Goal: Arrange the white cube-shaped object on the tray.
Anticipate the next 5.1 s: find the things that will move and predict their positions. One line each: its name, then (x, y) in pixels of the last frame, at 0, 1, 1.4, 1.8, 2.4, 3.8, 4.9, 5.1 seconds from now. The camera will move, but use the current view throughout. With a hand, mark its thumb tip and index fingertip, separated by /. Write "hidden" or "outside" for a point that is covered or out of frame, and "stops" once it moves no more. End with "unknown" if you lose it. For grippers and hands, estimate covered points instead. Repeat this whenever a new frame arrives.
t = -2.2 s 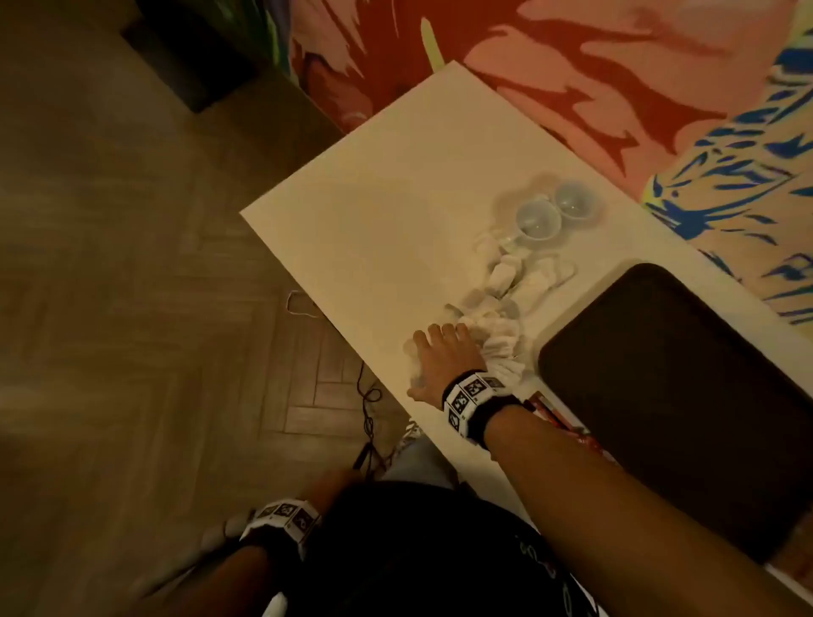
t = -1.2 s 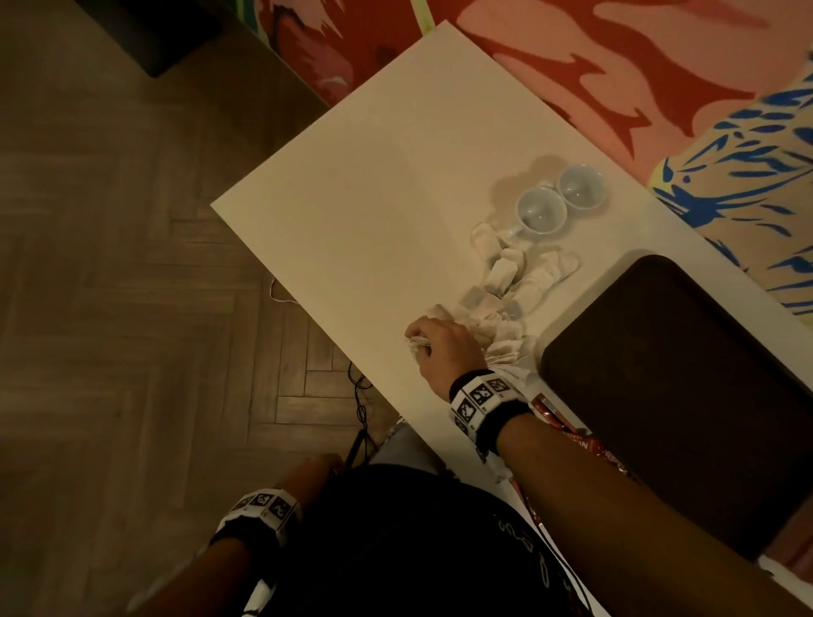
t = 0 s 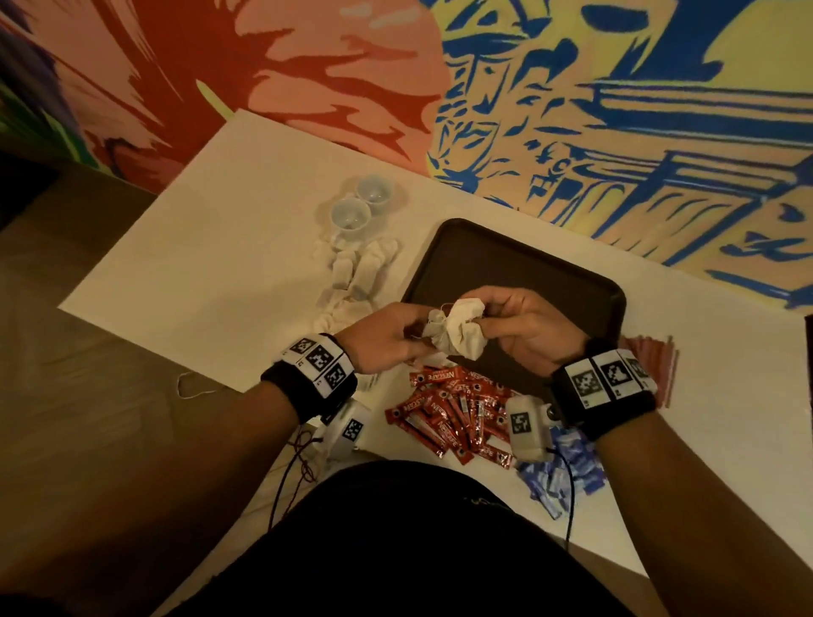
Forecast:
bunch of white tea bags: (462, 328) (591, 356) (530, 350) (499, 345) (504, 345) (506, 384) (510, 309) (514, 304)
white tea bag: hidden (442, 321) (508, 307) (460, 287) (468, 292) (483, 329) (460, 231) (462, 225)
left hand: (442, 350)/(457, 327) (449, 306)/(448, 306) (497, 309)/(503, 308) (454, 281)/(463, 255) (468, 276)/(471, 273) (475, 310)/(480, 304) (461, 220)/(464, 223) (462, 213)/(466, 217)
right hand: (469, 328)/(457, 302) (586, 343)/(591, 342) (514, 280)/(488, 315) (468, 307)/(463, 297) (474, 299)/(469, 300) (508, 325)/(496, 322) (500, 294)/(495, 284) (505, 286)/(499, 283)

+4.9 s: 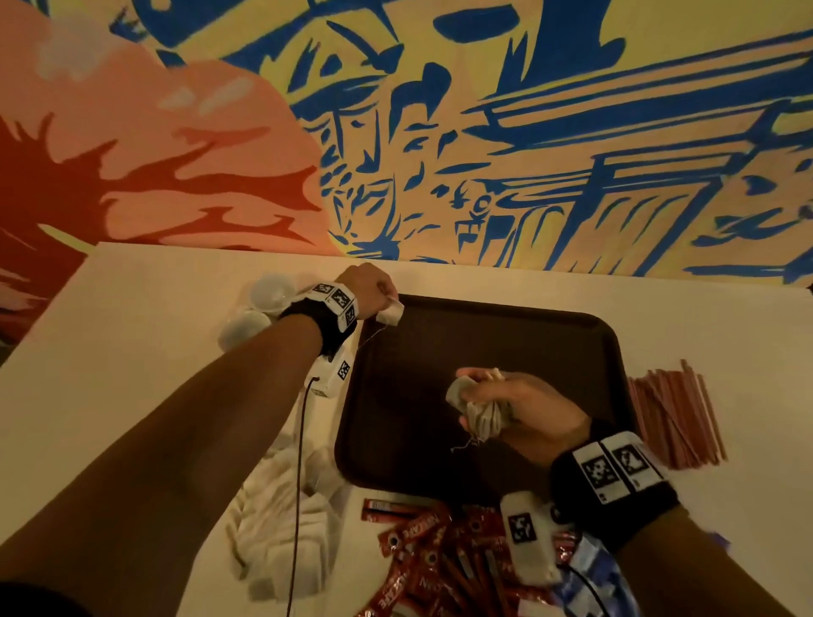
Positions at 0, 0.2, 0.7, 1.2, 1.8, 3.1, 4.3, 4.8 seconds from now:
bunch of white tea bags: (481, 410) (484, 397) (488, 382) (485, 393) (503, 515) (513, 540) (517, 421) (490, 412)
white tea bag: (390, 313) (391, 306) (390, 303) (393, 290) (390, 303) stops
white tea bag: hidden hidden hidden hidden (447, 509) (429, 433) (389, 315) (384, 330)
left hand: (388, 300)/(394, 301) (388, 289)/(395, 291) (397, 307)/(388, 290) (408, 299)/(406, 289) (442, 494)/(447, 457) (416, 443)/(417, 427) (371, 287)/(377, 281) (376, 310)/(390, 312)
right hand: (460, 394)/(451, 378) (465, 377)/(457, 372) (463, 365)/(463, 349) (457, 375)/(456, 348) (446, 499)/(441, 437) (446, 479)/(442, 444) (468, 417)/(497, 397) (455, 412)/(466, 406)

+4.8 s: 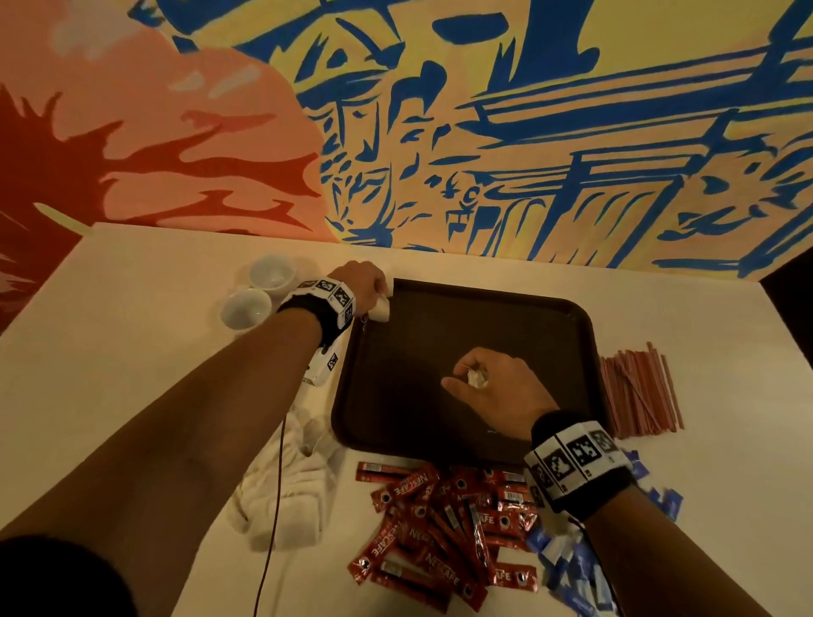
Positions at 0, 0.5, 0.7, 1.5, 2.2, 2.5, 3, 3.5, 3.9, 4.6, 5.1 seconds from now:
bunch of white tea bags: (476, 378) (471, 360) (470, 363) (487, 383) (490, 427) (490, 435) (490, 411) (491, 394) (507, 366) (541, 345) (540, 345)
white tea bag: (379, 309) (382, 293) stops
white tea bag: hidden hidden hidden hidden hidden hidden hidden (450, 396) (449, 382) (416, 379) (361, 247)
left hand: (371, 291)/(384, 293) (372, 268)/(381, 258) (382, 298)/(384, 286) (441, 338)/(437, 334) (485, 417)/(485, 433) (482, 430)/(483, 420) (477, 438)/(468, 392) (454, 415)/(455, 385) (451, 418)/(453, 379) (414, 382)/(419, 380) (355, 245)/(350, 237)
right hand: (445, 377)/(455, 373) (441, 358)/(447, 354) (440, 361)/(446, 358) (534, 296)/(453, 331) (534, 339)/(481, 371) (471, 431)/(442, 395) (471, 393)/(446, 409) (459, 390)/(447, 388) (464, 368)/(460, 358) (514, 318)/(496, 332) (516, 321)/(506, 335)

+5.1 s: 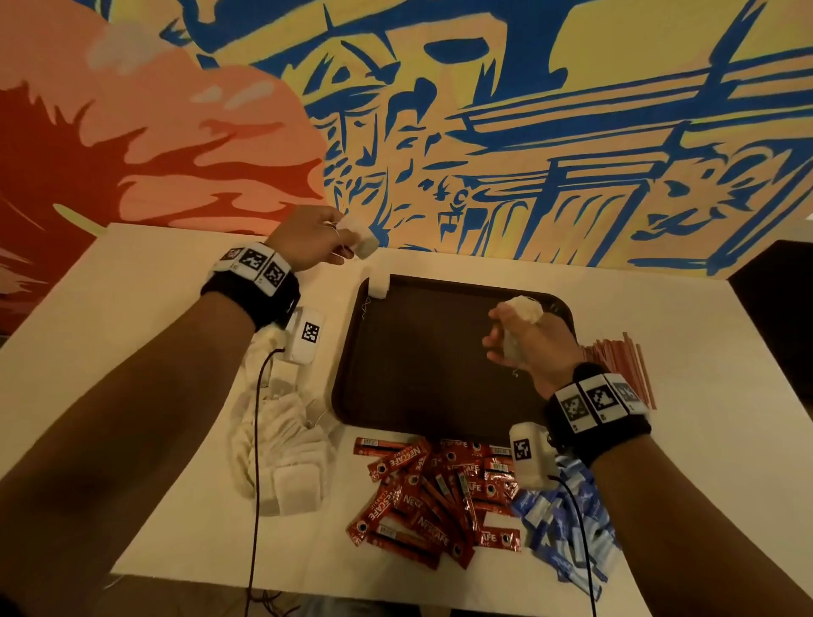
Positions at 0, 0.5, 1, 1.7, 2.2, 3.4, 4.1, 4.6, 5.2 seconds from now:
bunch of white tea bags: (520, 323) (481, 325) (463, 319) (456, 318) (461, 354) (450, 379) (468, 322) (457, 301) (446, 302)
white tea bag: (361, 239) (374, 297) (377, 290) (379, 284) (376, 289) (376, 289) (376, 289) hidden hidden
white tea bag: hidden hidden hidden hidden (439, 347) (405, 372) (369, 278) (373, 298) (376, 295)
left hand: (356, 236)/(351, 230) (373, 293)/(371, 284) (372, 287)/(370, 283) (379, 282)/(376, 271) (417, 351)/(418, 339) (392, 361)/(399, 350) (364, 271)/(364, 271) (372, 286)/(370, 286) (377, 309)/(375, 295)
right hand: (498, 302)/(490, 316) (472, 297)/(455, 313) (456, 304)/(435, 309) (451, 296)/(428, 308) (447, 344)/(428, 345) (414, 372)/(416, 388) (460, 312)/(438, 315) (450, 290)/(433, 300) (443, 294)/(424, 300)

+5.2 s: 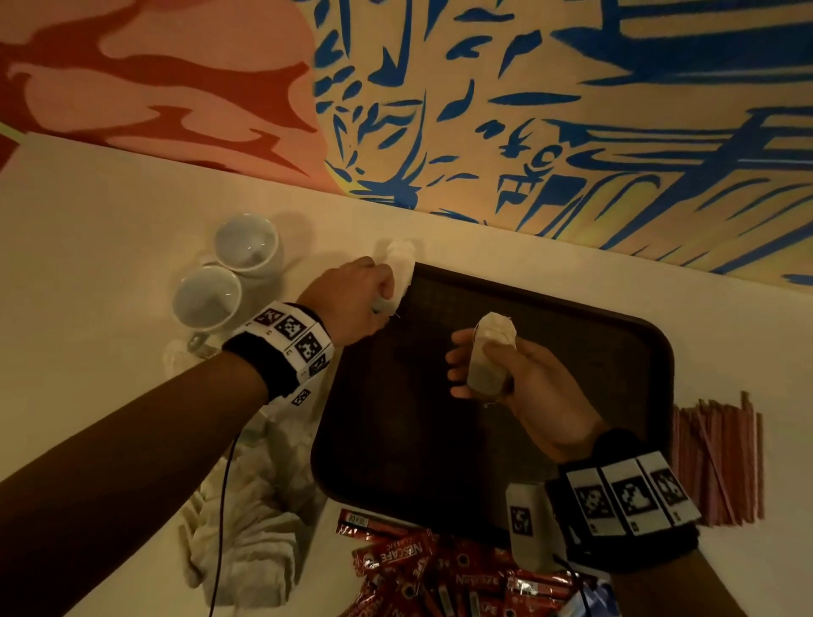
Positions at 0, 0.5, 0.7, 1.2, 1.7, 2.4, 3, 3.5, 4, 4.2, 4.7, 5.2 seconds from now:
bunch of white tea bags: (490, 354) (497, 375) (497, 422) outside outside outside outside (535, 577) (543, 496) (536, 474) (528, 457) (497, 484)
white tea bag: hidden hidden hidden outside outside outside outside (394, 407) (370, 335) (371, 321) (384, 311) (390, 304)
left hand: (386, 319)/(386, 297) (399, 312)/(391, 291) (411, 347)/(405, 329) outside/(479, 616) outside outside outside (376, 409)/(381, 390) (372, 319)/(372, 317) (376, 303)/(378, 301) (384, 297)/(381, 290) (382, 317)/(378, 302)
right hand: (488, 338)/(456, 344) (492, 362)/(461, 356) (484, 414)/(460, 395) outside/(440, 575) outside outside outside (526, 512)/(482, 529) (506, 441)/(510, 461) (509, 419)/(505, 442) (491, 452)/(492, 446) (457, 514)/(470, 490)

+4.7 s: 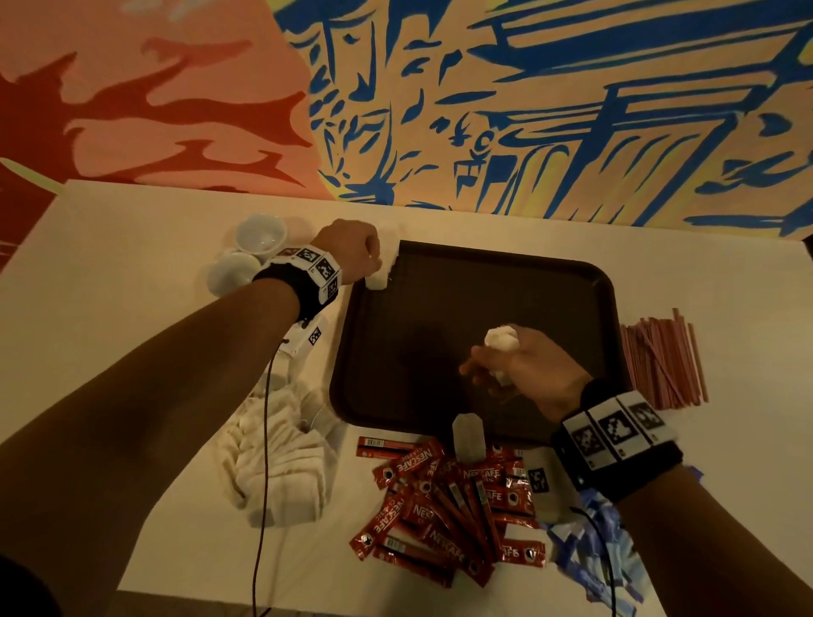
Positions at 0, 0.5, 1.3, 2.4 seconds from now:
bunch of white tea bags: (502, 346) (486, 393) (518, 383) (560, 391)
white tea bag: (377, 276) (382, 274) hidden (379, 308)
white tea bag: (469, 438) (468, 439) (457, 400) (435, 367)
left hand: (376, 263)/(373, 257) (376, 284)/(371, 272) (424, 316)/(434, 301) (442, 366)/(455, 353)
right hand: (474, 346)/(474, 346) (457, 419)/(466, 406) (477, 394)/(477, 390) (519, 359)/(501, 363)

